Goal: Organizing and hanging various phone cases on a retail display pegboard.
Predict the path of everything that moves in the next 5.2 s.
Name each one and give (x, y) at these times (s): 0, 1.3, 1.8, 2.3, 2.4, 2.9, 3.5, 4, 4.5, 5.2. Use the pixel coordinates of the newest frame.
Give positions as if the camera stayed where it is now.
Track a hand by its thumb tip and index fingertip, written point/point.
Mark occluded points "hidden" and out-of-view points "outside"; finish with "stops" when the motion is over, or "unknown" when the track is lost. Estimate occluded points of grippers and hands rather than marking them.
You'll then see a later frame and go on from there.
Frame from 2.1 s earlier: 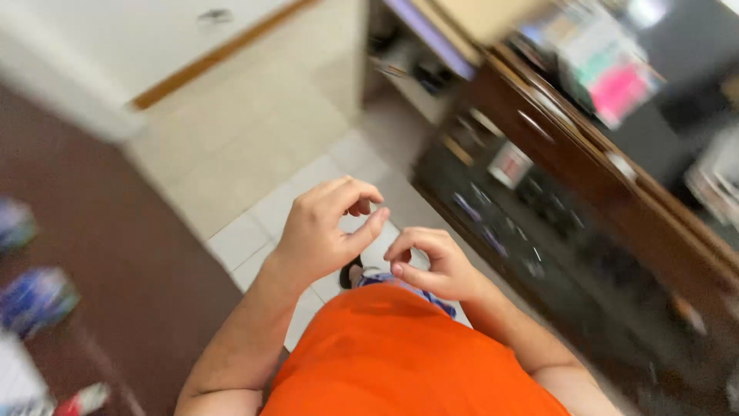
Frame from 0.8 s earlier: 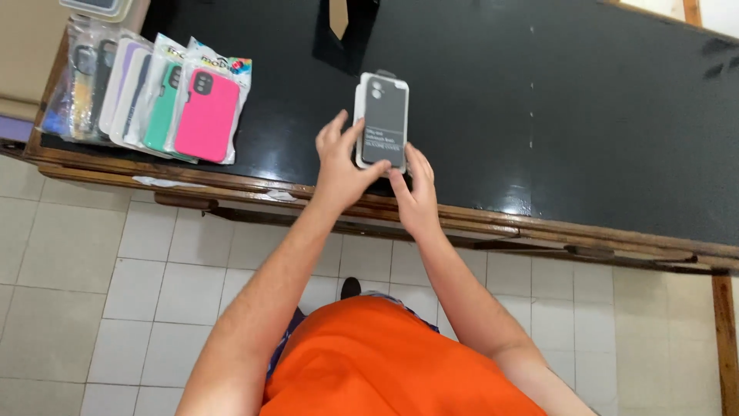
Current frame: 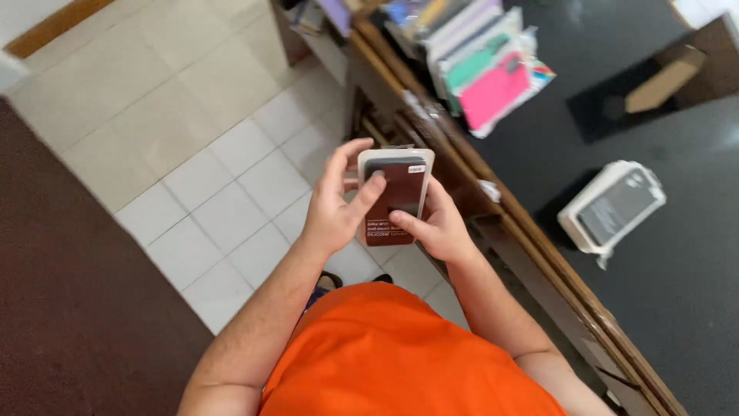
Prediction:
dark brown packaged phone case: (394, 199) outside outside hidden hidden hidden hidden hidden hidden hidden
left hand: (381, 179)/(368, 141) outside outside unknown
right hand: (388, 218)/(400, 175) outside outside unknown

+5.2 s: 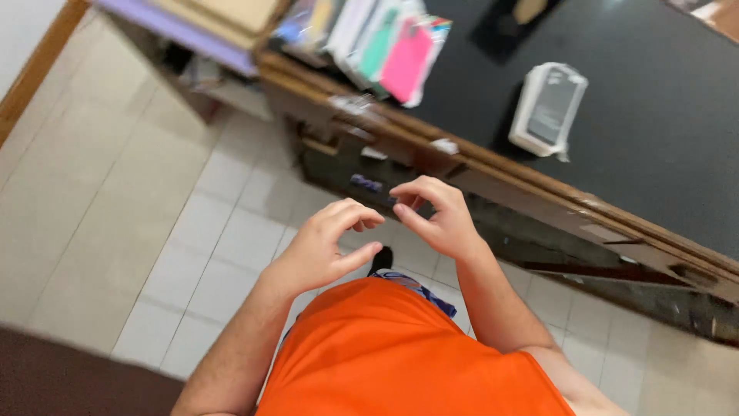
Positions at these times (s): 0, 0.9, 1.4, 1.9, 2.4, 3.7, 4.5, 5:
dark brown packaged phone case: (552, 107) (576, 87) (558, 69) (557, 64) (563, 67) (567, 70) (576, 75) (553, 102)
left hand: (376, 246)/(381, 225) (516, 134)/(518, 113) (508, 119)/(511, 108) (507, 113)/(508, 111) (509, 105)/(513, 118) (509, 115)/(509, 119) (527, 69)/(527, 78) (490, 86)/(497, 105)
right hand: (396, 203)/(391, 195) (537, 142)/(566, 127) (547, 121)/(563, 103) (549, 110)/(551, 103) (584, 104)/(563, 107) (593, 101)/(568, 116) (581, 97)/(563, 111) (552, 100)/(541, 116)

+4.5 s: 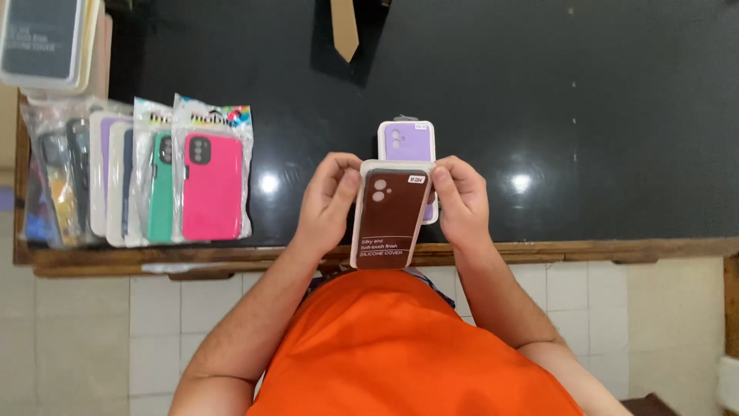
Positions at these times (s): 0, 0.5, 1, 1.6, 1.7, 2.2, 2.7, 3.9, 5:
dark brown packaged phone case: (390, 216) (379, 255) outside outside outside outside outside outside hidden
left hand: (353, 167)/(364, 164) (312, 216)/(335, 224) outside outside outside outside outside unknown
right hand: (436, 166)/(423, 184) (402, 184)/(399, 200) (166, 381)/(191, 378) outside outside outside outside unknown

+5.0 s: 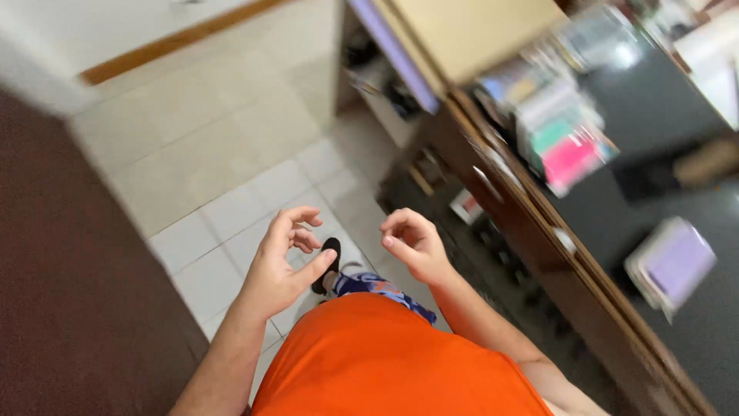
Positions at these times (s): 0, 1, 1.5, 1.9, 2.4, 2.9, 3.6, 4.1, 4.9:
purple packaged phone case: (678, 265) (677, 262) (677, 270) (703, 286) (711, 295) (704, 303) (703, 303) (687, 283) (452, 192)
left hand: (331, 254)/(315, 214) (659, 277)/(645, 245) (670, 279)/(668, 240) (687, 301)/(688, 262) (737, 281)/(736, 271) (726, 290)/(732, 288) outside (710, 277)/(705, 262) (451, 193)/(431, 166)
right hand: (382, 240)/(381, 229) (667, 309)/(675, 292) (675, 291)/(684, 291) (734, 291)/outside (712, 295)/(731, 270) (738, 287)/(725, 277) (734, 292)/(729, 270) (711, 279)/(723, 260) (466, 192)/(458, 180)

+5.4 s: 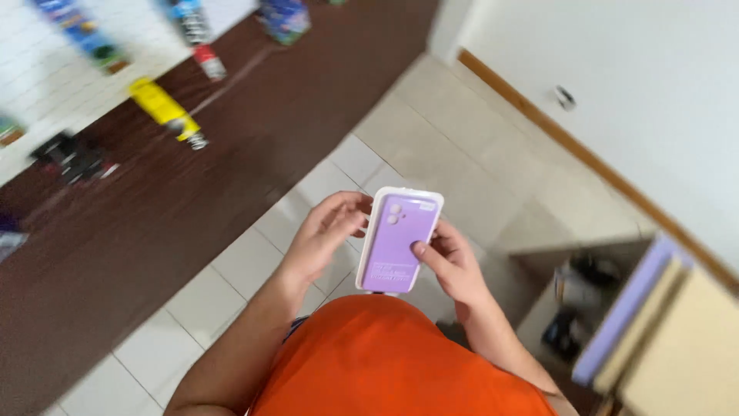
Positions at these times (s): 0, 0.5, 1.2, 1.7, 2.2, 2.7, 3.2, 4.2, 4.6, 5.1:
purple packaged phone case: (397, 240) (311, 219) (153, 82) outside outside outside outside hidden hidden hidden
left hand: (364, 215)/(368, 196) (285, 199)/(276, 188) (95, 44)/outside outside outside outside (185, 82)/(76, 17) (372, 384)/(430, 366) outside outside
right hand: (415, 244)/(412, 232) (316, 208)/(294, 157) (117, 40)/outside outside outside outside (223, 42)/outside outside outside outside

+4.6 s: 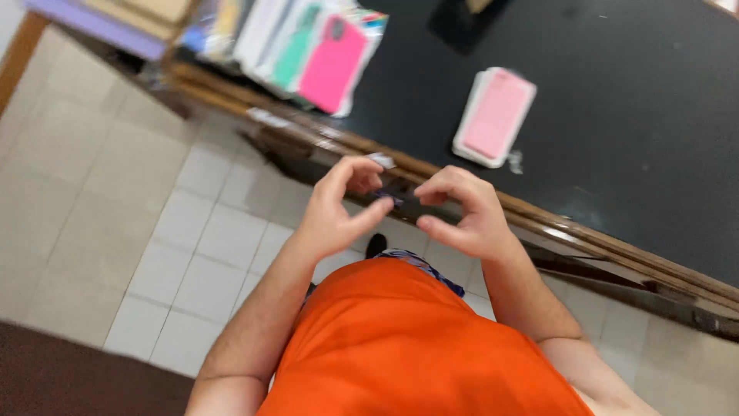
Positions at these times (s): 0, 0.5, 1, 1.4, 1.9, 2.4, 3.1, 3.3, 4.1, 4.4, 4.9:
stack of light pink packaged phone cases: (498, 116) (500, 111) (503, 117) (493, 122) (475, 116) (459, 119) (470, 115) (475, 119) (465, 123) (460, 122) (420, 123)
green packaged phone case: hidden hidden hidden hidden (510, 97) (501, 102) (503, 104) (500, 99) (489, 77) (500, 99) (526, 94)
left hand: (391, 204)/(381, 170) (479, 146)/(463, 114) (472, 138)/(469, 121) (468, 134)/(461, 116) (465, 122)/(443, 102) (468, 110)/(447, 97) (474, 118)/(446, 82) (472, 123)/(451, 85) (456, 119)/(445, 82) (453, 116)/(438, 84) (411, 109)/(397, 83)
right hand: (414, 220)/(418, 194) (492, 158)/(517, 126) (509, 147)/(534, 116) (502, 147)/(516, 115) (486, 146)/(506, 105) (486, 145)/(506, 109) (485, 138)/(512, 94) (489, 133)/(517, 94) (473, 129)/(501, 89) (488, 116)/(504, 96) (554, 85)/(558, 79)

